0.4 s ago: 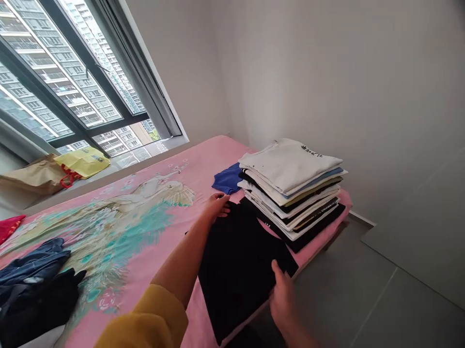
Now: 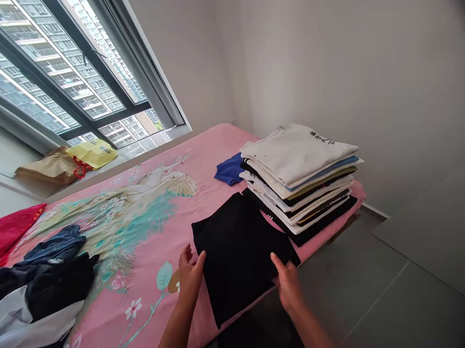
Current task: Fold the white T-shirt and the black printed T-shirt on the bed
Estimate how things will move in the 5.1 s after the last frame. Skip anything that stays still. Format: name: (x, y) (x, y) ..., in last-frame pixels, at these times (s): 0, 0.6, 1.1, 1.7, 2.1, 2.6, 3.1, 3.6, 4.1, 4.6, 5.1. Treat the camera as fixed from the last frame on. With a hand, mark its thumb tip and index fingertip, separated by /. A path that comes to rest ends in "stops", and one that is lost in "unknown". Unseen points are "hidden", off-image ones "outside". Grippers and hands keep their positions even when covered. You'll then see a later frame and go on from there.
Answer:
black printed T-shirt: (240, 253) (237, 259) (216, 282) outside outside outside outside outside (56, 317) (164, 316) (165, 309)
left hand: (202, 251)/(190, 244) (222, 293)/(217, 274) (198, 303)/(198, 285) outside/(145, 334) (180, 317)/(173, 290) (171, 268)/(163, 257) outside/(146, 345) outside outside outside outside
right hand: (273, 253)/(273, 248) (280, 257)/(284, 258) (265, 279)/(269, 272) (221, 336)/(222, 306) (187, 313)/(193, 280) (192, 276)/(196, 257) (197, 263)/(189, 248) (178, 274)/(179, 264) (136, 244)/(138, 231) (228, 267)/(230, 260) (220, 281)/(232, 286)

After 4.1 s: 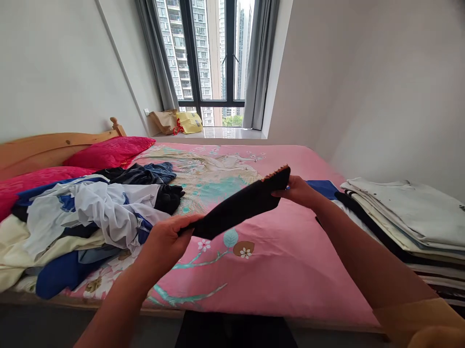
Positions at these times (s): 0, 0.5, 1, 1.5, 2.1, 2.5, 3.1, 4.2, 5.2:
black printed T-shirt: (240, 206) (241, 257) (238, 254) (238, 264) (238, 261) stops
left hand: (195, 230)/(206, 218) (199, 316)/(208, 296) (208, 291)/(202, 278) (198, 293)/(193, 291) (213, 276)/(213, 260) unknown
right hand: (273, 195)/(269, 188) (303, 261)/(300, 257) (289, 266)/(296, 278) (283, 291)/(290, 303) (270, 237)/(270, 241) (264, 220)/(265, 228) (268, 222)/(269, 232) (272, 255)/(272, 257) (252, 283)/(250, 264)

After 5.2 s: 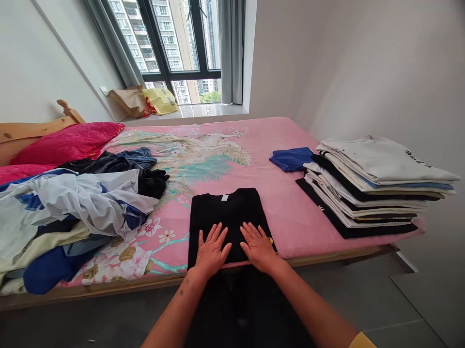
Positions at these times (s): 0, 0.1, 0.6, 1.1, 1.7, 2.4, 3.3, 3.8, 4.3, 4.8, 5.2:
left hand: (228, 243)/(228, 228) (221, 242)/(219, 227) (218, 226)/(214, 211) (204, 203)/(192, 196) (198, 194)/(196, 196) (195, 216)/(190, 210) (199, 265)/(191, 269) (200, 258)/(194, 268) unknown
right hand: (242, 242)/(239, 228) (247, 239)/(245, 225) (240, 220)/(242, 204) (249, 195)/(254, 187) (252, 187)/(253, 187) (264, 210)/(265, 208) (274, 246)/(280, 252) (271, 244)/(274, 251) (271, 248)/(279, 257) (257, 215)/(259, 221) (252, 197)/(254, 201)

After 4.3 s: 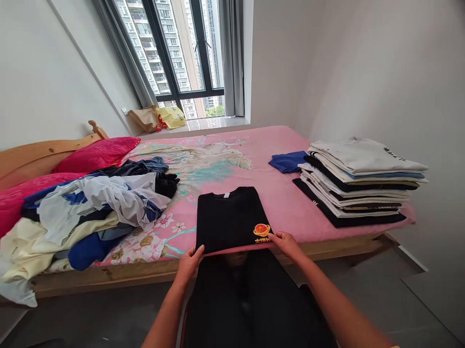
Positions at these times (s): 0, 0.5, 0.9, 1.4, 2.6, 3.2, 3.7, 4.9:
black printed T-shirt: (232, 219) (231, 220) (232, 222) (233, 221) (231, 220) (235, 204) (236, 216) (236, 213)
right hand: (267, 233)/(274, 242) (255, 208)/(257, 213) (251, 193)/(253, 198) (254, 190)/(256, 192) (253, 201)/(253, 201) (265, 204)/(267, 200) (273, 221)/(276, 220) (266, 207)/(261, 207)

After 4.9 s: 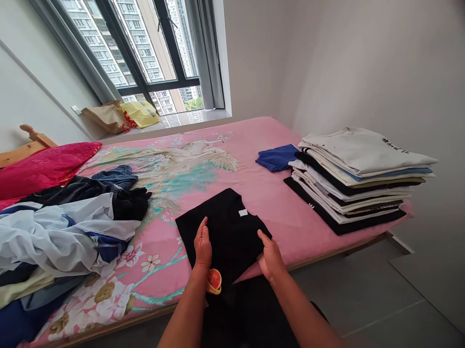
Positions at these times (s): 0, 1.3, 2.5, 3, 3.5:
black printed T-shirt: (224, 235) (225, 243) (213, 243) (216, 246) (218, 247)
left hand: (204, 227)/(207, 218) (224, 192)/(231, 192) (230, 251)/(229, 255) (212, 233)/(218, 221) (203, 215)/(205, 208)
right hand: (260, 229)/(254, 226) (257, 238)/(253, 228) (252, 247)/(250, 236) (252, 260)/(237, 239) (247, 240)/(246, 250)

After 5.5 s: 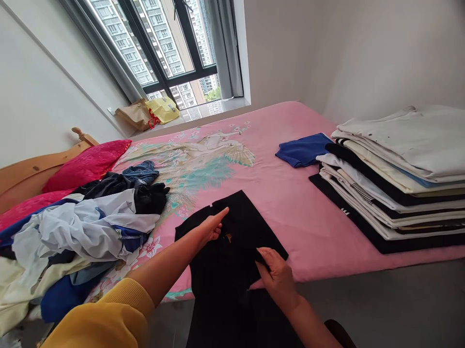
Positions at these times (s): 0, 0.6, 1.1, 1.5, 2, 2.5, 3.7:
black printed T-shirt: (229, 249) (235, 251) (255, 235) (245, 240) (238, 247) stops
left hand: (230, 207)/(223, 220) (237, 194)/(236, 199) (278, 174)/(275, 180) (262, 179)/(260, 183) (243, 192)/(238, 191) (261, 204)/(259, 191) (184, 265)/(180, 255)
right hand: (261, 261)/(253, 250) (277, 237)/(272, 225) (317, 212)/(314, 208) (307, 236)/(298, 215) (285, 255)/(270, 237) (273, 255)/(268, 237) (285, 250)/(287, 237)

